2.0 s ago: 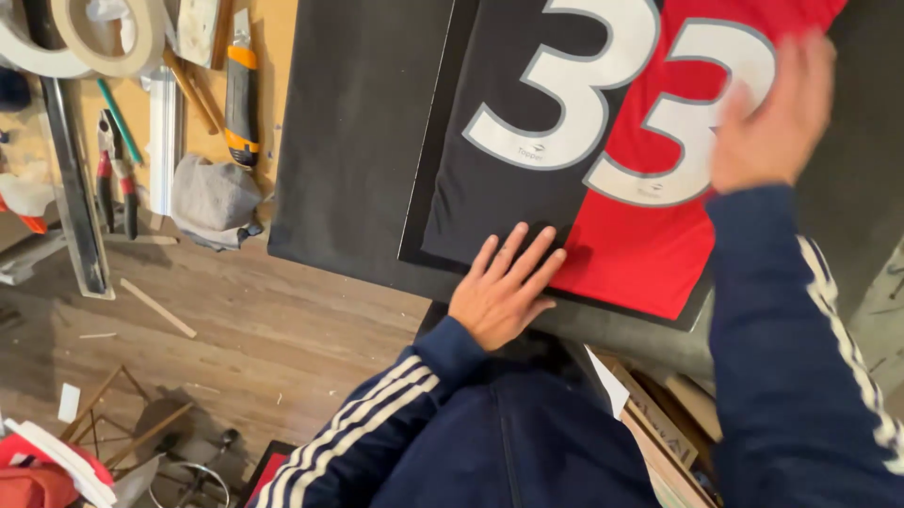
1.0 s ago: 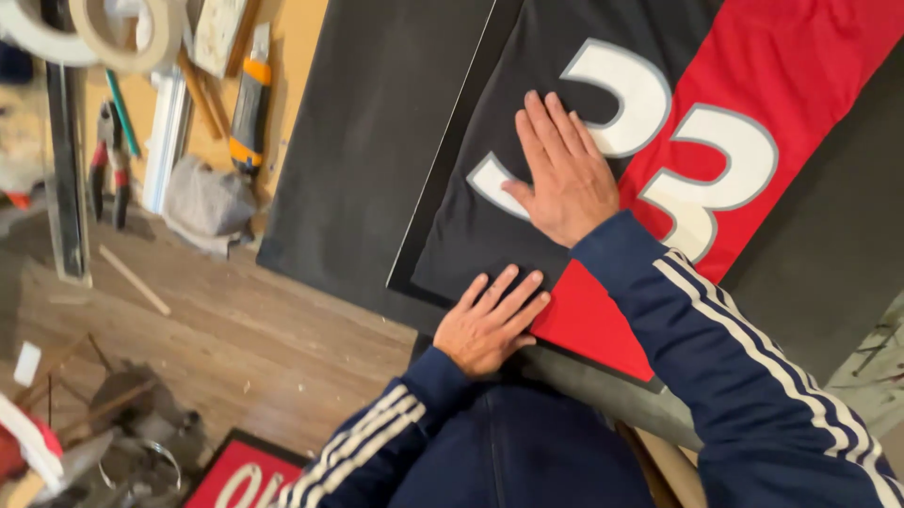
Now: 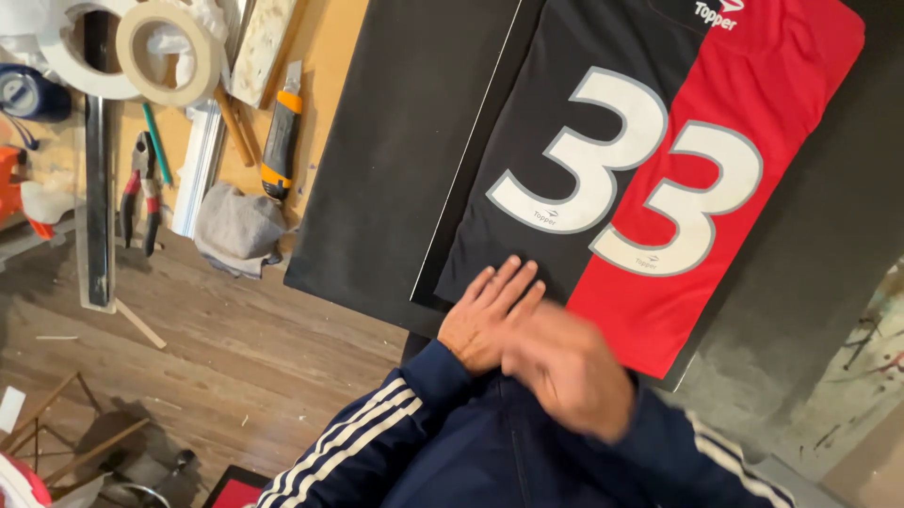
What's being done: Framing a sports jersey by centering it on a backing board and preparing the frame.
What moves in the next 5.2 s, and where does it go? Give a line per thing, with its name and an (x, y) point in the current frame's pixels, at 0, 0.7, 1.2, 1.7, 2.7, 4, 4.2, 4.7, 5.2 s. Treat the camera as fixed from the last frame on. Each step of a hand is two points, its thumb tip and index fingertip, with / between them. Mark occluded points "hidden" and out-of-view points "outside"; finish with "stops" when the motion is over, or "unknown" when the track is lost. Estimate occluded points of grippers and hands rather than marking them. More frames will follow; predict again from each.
left hand: (531, 333)/(539, 285) (519, 333)/(525, 282) (517, 265)/(524, 227) (501, 213)/(514, 139) (499, 214)/(513, 139) (430, 165)/(422, 116) (427, 164)/(421, 118) (412, 188)/(409, 143) (401, 197)/(400, 155)
right hand: (505, 360)/(502, 341) (483, 250)/(482, 201) (542, 197)/(535, 158) (531, 205)/(530, 164) (516, 207)/(520, 175) (723, 359)/(767, 356) (722, 359)/(766, 357) (720, 347)/(773, 344) (715, 359)/(766, 347)

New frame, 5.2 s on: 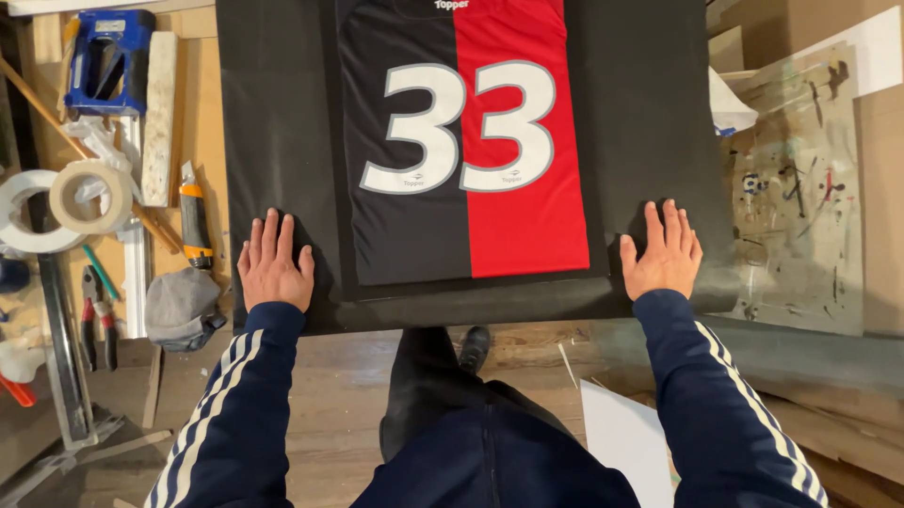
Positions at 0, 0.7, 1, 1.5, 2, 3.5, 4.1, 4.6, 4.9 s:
red and black jersey: (462, 110) (462, 110) (462, 110) (462, 110) (462, 110) (462, 110) (486, 120) (485, 141) (482, 145)
left hand: (306, 250)/(288, 217) (306, 256)/(289, 223) (305, 255)/(288, 222) (311, 253)/(293, 220) (307, 258)/(291, 228) (374, 246)/(358, 229) (374, 183)/(356, 169) (369, 183)/(351, 172) (365, 184)/(355, 175)
right hand: (626, 240)/(652, 206) (622, 249)/(648, 217) (622, 247)/(647, 214) (627, 241)/(652, 211) (632, 245)/(654, 214) (582, 228)/(593, 208) (593, 160)/(602, 145) (587, 161)/(592, 156) (586, 158)/(581, 157)

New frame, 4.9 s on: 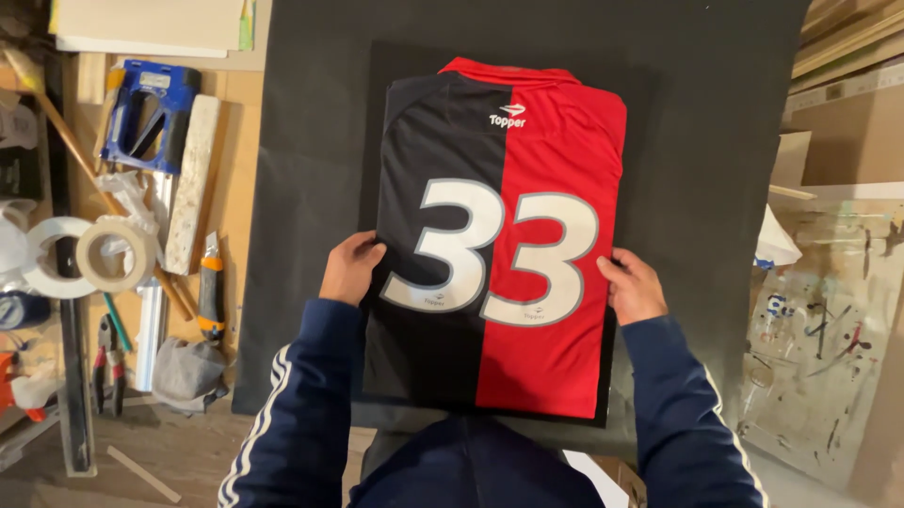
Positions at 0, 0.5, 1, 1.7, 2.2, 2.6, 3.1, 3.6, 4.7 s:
red and black jersey: (499, 234) (522, 194) (592, 66) (518, 225) (523, 242) (551, 244) (666, 295) (748, 331) (658, 269)
black backing board with white patch: (493, 226) (493, 226) (493, 226) (493, 226) (493, 226) (493, 226) (487, 224) (394, 207) (389, 197)
left hand: (381, 247)/(373, 234) (375, 224)/(369, 199) (291, 101)/(287, 98) (371, 220)/(378, 189) (385, 234)/(393, 207) (414, 241)/(415, 212) (619, 312)/(642, 293) (517, 320)/(522, 290) (379, 316)/(361, 280)
right hand: (601, 260)/(598, 254) (644, 241)/(648, 217) (851, 121)/(859, 129) (648, 253)/(651, 218) (641, 271)/(642, 240) (678, 270)/(683, 236) unknown

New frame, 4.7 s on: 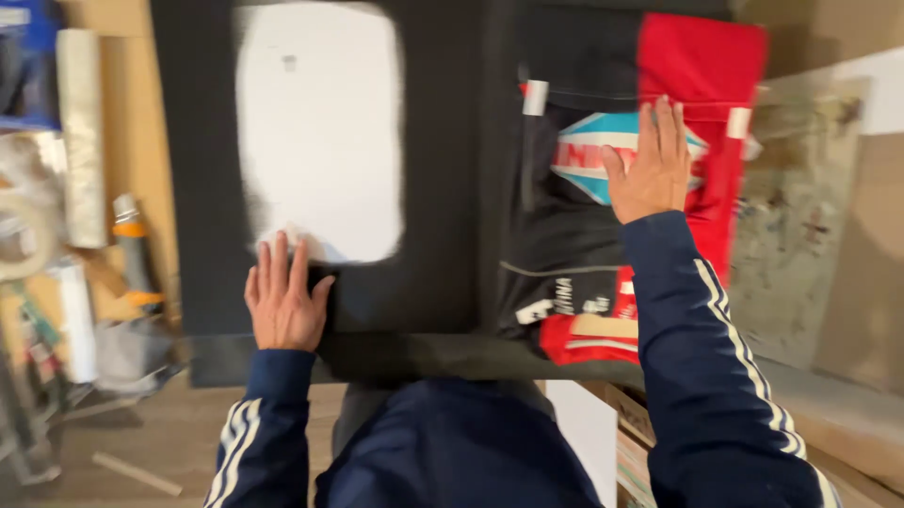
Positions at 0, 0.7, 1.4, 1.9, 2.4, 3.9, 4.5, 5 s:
yellow and black utility knife: (136, 255) (136, 255) (136, 255) (136, 255) (136, 255) (136, 255) (171, 275) (213, 312)
white tape roll: outside outside outside outside outside outside outside (159, 399)
left hand: (332, 273)/(303, 236) (318, 278)/(294, 233) (313, 277)/(292, 233) (306, 278)/(266, 240) (291, 285)/(262, 257) (21, 286)/(9, 271) outside (90, 389)/(101, 381)
right hand: (603, 150)/(645, 109) (295, 123)/(296, 50) (290, 65)/outside (258, 221)/(227, 169) (401, 325)/(396, 314) (356, 374)/(385, 374) (177, 299)/(157, 288) (226, 335)/(218, 272)

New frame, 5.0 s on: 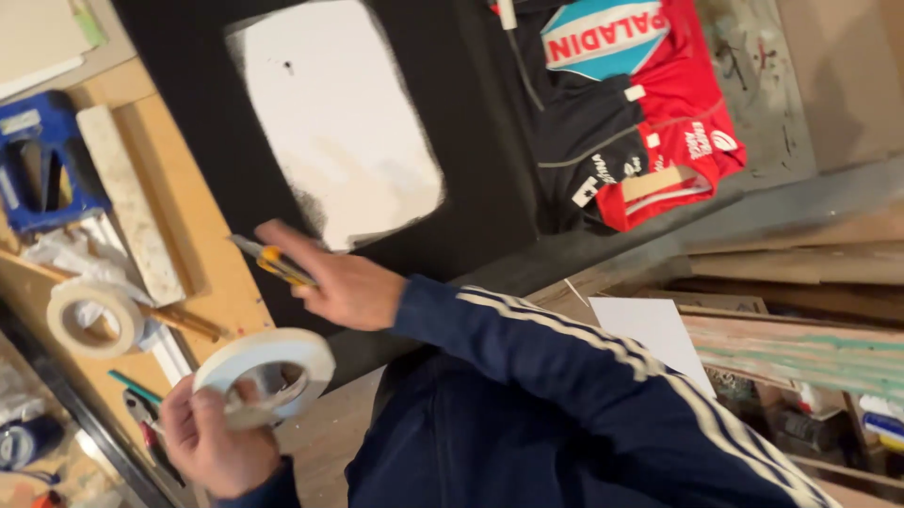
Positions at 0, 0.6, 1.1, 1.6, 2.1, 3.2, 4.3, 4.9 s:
yellow and black utility knife: (282, 267) (567, 274) (643, 253) (662, 264) (660, 297) (646, 291) (645, 276) (654, 273)
white tape roll: (263, 378) (534, 298) (619, 276) (638, 279) (634, 324) (636, 314) (620, 317) (617, 283)
left hand: (196, 395)/(201, 388) (507, 298)/(508, 279) (597, 286)/(593, 264) (612, 289)/(604, 256) (590, 318)/(601, 291) (619, 318)/(618, 297) (643, 307)/(656, 282) (593, 297)/(591, 273)
right hand: (300, 293)/(274, 227) (562, 305)/(562, 279) (636, 279)/(624, 254) (654, 290)/(648, 269) (661, 327)/(638, 308) (639, 317)/(630, 291) (639, 295)/(621, 270) (630, 289)/(632, 259)

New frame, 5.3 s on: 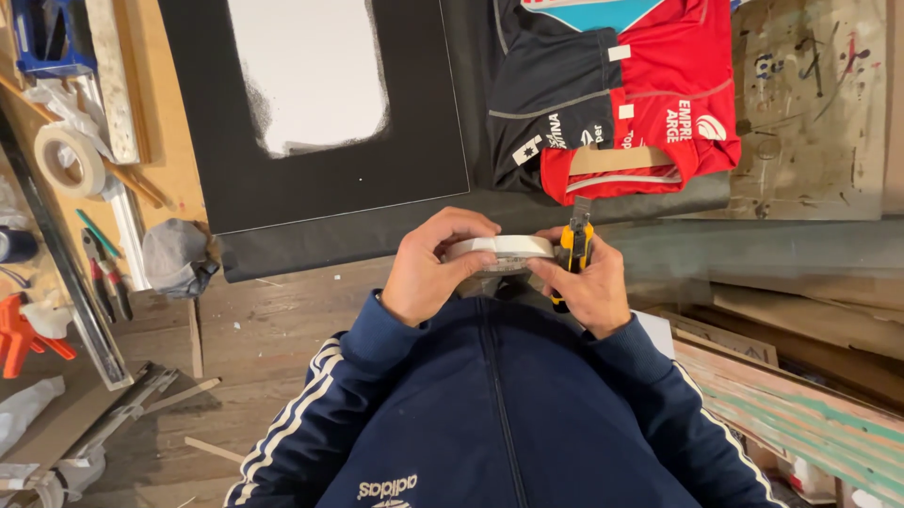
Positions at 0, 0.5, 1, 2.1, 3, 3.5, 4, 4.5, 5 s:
yellow and black utility knife: (573, 251) (585, 246) (540, 241) (590, 208) (510, 251) (562, 272) (483, 266) (475, 250) (541, 250)
white tape roll: (499, 254) (488, 248) (468, 233) (452, 281) (461, 279) (275, 251) (59, 192) outside hidden
short strip of white tape: hidden hidden hidden (488, 223) (484, 204) (318, 180) (121, 151) (161, 136) (481, 241)
left hand: (488, 261)/(489, 233) (487, 260)/(490, 227) (488, 271)/(488, 217) (472, 259)/(478, 244) (477, 263)/(482, 224) (338, 250)/(329, 208) (134, 216)/(136, 184) (155, 167)/(117, 136) (462, 249)/(477, 201)
right hand: (534, 264)/(542, 241) (540, 252)/(553, 226) (511, 253)/(521, 246) (584, 224)/(584, 211) (518, 269)/(507, 236) (560, 288)/(575, 273) (481, 279)/(495, 258) (442, 260)/(460, 258) (502, 245)/(507, 242)

